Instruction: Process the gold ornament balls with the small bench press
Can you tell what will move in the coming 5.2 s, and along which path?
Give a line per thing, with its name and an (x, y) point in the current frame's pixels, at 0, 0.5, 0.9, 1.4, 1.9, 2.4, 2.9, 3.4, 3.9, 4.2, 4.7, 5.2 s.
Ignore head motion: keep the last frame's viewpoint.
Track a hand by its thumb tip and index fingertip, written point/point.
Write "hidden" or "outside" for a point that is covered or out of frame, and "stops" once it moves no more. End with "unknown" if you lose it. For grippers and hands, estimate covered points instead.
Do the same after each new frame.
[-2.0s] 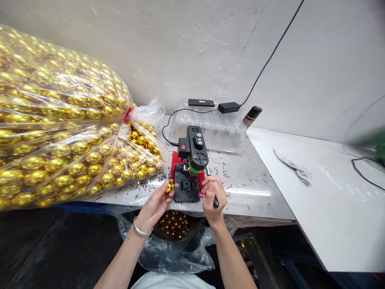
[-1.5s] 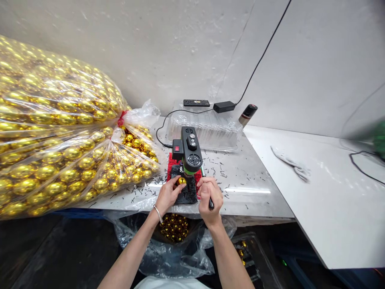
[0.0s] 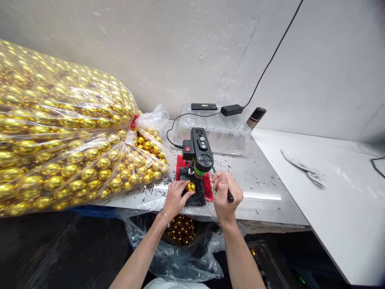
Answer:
black press lever handle: (230, 196) (224, 200) (223, 202) (222, 202) (222, 204) (222, 204) (221, 206) (221, 206) (221, 206) (221, 207) (216, 208) (210, 209)
gold ornament ball: hidden hidden hidden hidden (174, 184) (183, 185) (190, 186) (192, 184) (192, 184) (194, 185) stops
gold ornament ball: hidden hidden hidden hidden (165, 193) (177, 195) (184, 189) hidden hidden hidden hidden hidden
left hand: (192, 191)/(190, 182) (171, 177)/(173, 171) (160, 150)/(158, 149) (161, 155)/(160, 152) (170, 182)/(173, 177) (186, 184)/(185, 180) (192, 188)/(189, 180) (193, 188)/(192, 180) (194, 187)/(193, 181) (194, 189)/(194, 181) stops
right hand: (220, 179)/(214, 192) (218, 183)/(212, 196) (217, 185)/(211, 197) (216, 186)/(209, 197) (217, 187)/(210, 197) (216, 187)/(209, 197) (214, 189)/(209, 200) (215, 190)/(208, 198) (214, 190)/(209, 198) (214, 190)/(209, 199) (212, 194)/(205, 199) (207, 197)/(201, 200)

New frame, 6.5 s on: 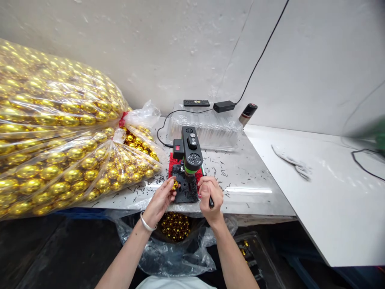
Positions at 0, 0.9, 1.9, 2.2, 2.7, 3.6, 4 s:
gold ornament ball: (174, 185) (186, 183) (182, 216) hidden hidden hidden hidden
gold ornament ball: hidden hidden hidden hidden hidden (152, 151) (153, 162)
left hand: (175, 180)/(177, 177) (189, 185)/(187, 178) (186, 219)/(185, 205) (170, 200)/(173, 195) (161, 147)/(156, 151) (158, 154)/(157, 150) (151, 163)/(154, 156)

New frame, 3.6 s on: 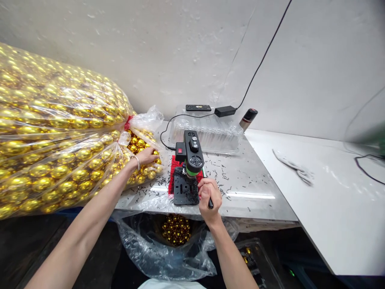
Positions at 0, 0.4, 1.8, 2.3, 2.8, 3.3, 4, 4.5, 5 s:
black press lever handle: (210, 203) (211, 202) (210, 204) (211, 205) (207, 207) (218, 196) (213, 201) stops
gold ornament ball: (155, 153) (157, 164) (184, 185) (188, 185) (188, 185) (184, 188) hidden hidden hidden
gold ornament ball: hidden (146, 175) hidden hidden hidden (178, 192) (171, 221) (175, 194) (184, 184)
left hand: (161, 156)/(160, 153) (154, 164)/(157, 158) (189, 188)/(186, 180) (191, 189)/(189, 182) (191, 189)/(190, 182) (189, 194)/(186, 185) (176, 226)/(176, 213) (172, 190)/(176, 190) (187, 186)/(183, 179)
right hand: (206, 187)/(202, 198) (207, 188)/(201, 198) (206, 188)/(200, 198) (206, 190)/(199, 198) (204, 196)/(197, 198) (211, 181)/(205, 193) (207, 185)/(201, 196) stops

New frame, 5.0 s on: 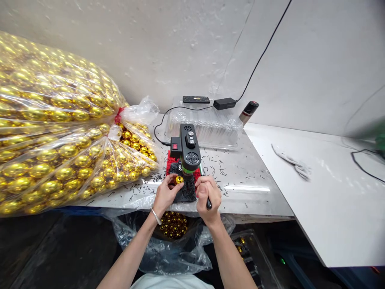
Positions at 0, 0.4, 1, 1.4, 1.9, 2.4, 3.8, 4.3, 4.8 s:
black press lever handle: (208, 203) (208, 204) (203, 206) (216, 195) (210, 200) stops
gold ornament ball: hidden hidden hidden hidden hidden hidden (168, 176) (179, 179) (184, 182)
left hand: (183, 183)/(179, 176) (186, 185)/(185, 178) (187, 186)/(185, 177) (186, 186)/(184, 177) (176, 220)/(178, 210) (157, 152)/(152, 153) (168, 173)/(171, 172) (184, 181)/(179, 175) (186, 186)/(185, 179)
right hand: (202, 186)/(197, 197) (202, 188)/(196, 197) (201, 194)/(193, 197) (209, 178)/(201, 190) (205, 183)/(198, 194) (204, 183)/(197, 195) (204, 184)/(198, 195) (206, 180)/(200, 192) (204, 184)/(198, 196)

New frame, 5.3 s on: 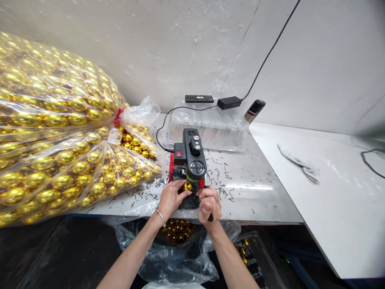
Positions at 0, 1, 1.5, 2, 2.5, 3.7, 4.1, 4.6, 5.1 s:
black press lever handle: (211, 217) (220, 212) (218, 214) (217, 214) (216, 215) (216, 216) (210, 216) (227, 206) (218, 213)
gold ornament ball: (188, 187) (178, 233) hidden hidden hidden hidden hidden hidden hidden
gold ornament ball: hidden (167, 250) (173, 208) (186, 186) (182, 183) (187, 186) (187, 187) (186, 192) hidden
left hand: (191, 192)/(190, 187) (179, 225)/(179, 235) (176, 210)/(178, 199) (188, 188)/(186, 180) (184, 184)/(183, 178) (189, 190)/(188, 181) (189, 191)/(188, 182) (189, 200)/(187, 190) (169, 207)/(174, 199)
right hand: (208, 204)/(200, 206) (213, 193)/(206, 206) (212, 194)/(204, 205) (210, 195)/(204, 207) (209, 196)/(204, 207) (209, 198)/(203, 208) (207, 203)/(199, 206) (216, 189)/(209, 203) (210, 194)/(205, 207)

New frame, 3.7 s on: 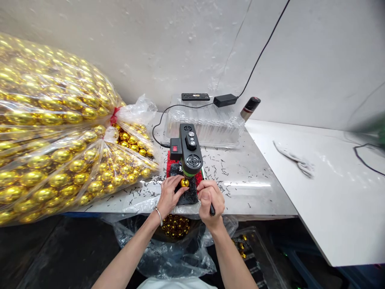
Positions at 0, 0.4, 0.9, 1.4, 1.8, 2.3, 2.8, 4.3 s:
black press lever handle: (212, 209) (206, 210) (221, 198) (213, 206) (213, 207) (212, 206) (211, 207) (206, 210)
gold ornament ball: hidden hidden hidden hidden hidden (142, 145) (162, 184) (185, 183)
left hand: (186, 186)/(185, 178) (186, 187)/(185, 179) (186, 196)/(184, 186) (167, 203)/(171, 195) (144, 156)/(144, 152) (146, 150)/(146, 144) (164, 183)/(163, 177) (188, 188)/(186, 180)
right hand: (205, 192)/(198, 202) (203, 198)/(195, 201) (211, 182)/(204, 196) (206, 188)/(201, 201) (205, 189)/(200, 201) (204, 189)/(199, 200) (205, 189)/(199, 201) (203, 197)/(195, 201)

